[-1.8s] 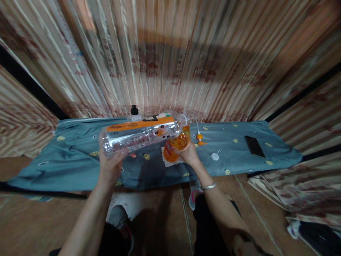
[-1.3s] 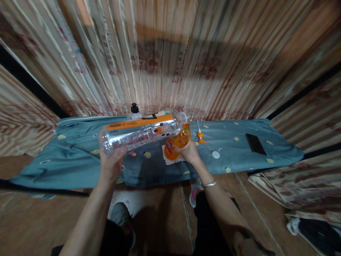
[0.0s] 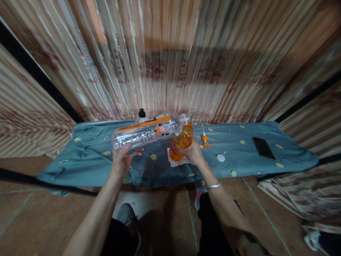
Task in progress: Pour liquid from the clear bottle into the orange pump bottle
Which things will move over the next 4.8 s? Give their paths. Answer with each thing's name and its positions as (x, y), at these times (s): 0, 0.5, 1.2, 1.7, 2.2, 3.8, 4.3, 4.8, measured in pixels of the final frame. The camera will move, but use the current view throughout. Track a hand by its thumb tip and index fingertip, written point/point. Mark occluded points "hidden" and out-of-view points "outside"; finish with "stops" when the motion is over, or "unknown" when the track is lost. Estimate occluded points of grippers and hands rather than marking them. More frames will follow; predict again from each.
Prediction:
left hand: (132, 142)/(131, 133) (131, 147)/(132, 140) (131, 144)/(128, 133) (130, 145)/(128, 132) (132, 145)/(128, 132) (134, 148)/(124, 129) stops

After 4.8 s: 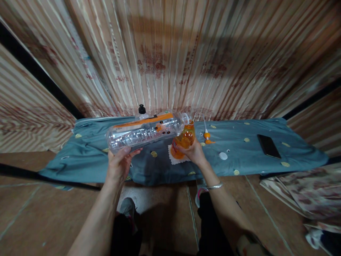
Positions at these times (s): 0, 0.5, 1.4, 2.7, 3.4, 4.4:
left hand: (133, 145)/(123, 126) (133, 145)/(126, 130) (133, 144)/(126, 133) (132, 143)/(125, 129) (133, 144)/(126, 129) (132, 143)/(126, 133)

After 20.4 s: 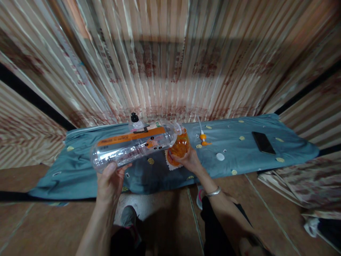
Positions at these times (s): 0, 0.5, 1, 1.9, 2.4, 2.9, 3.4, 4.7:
left hand: (119, 159)/(111, 146) (119, 159)/(106, 140) (120, 159)/(106, 141) (119, 159)/(107, 142) (119, 159)/(111, 144) (119, 159)/(110, 142) (119, 158)/(109, 143) (118, 159)/(112, 143)

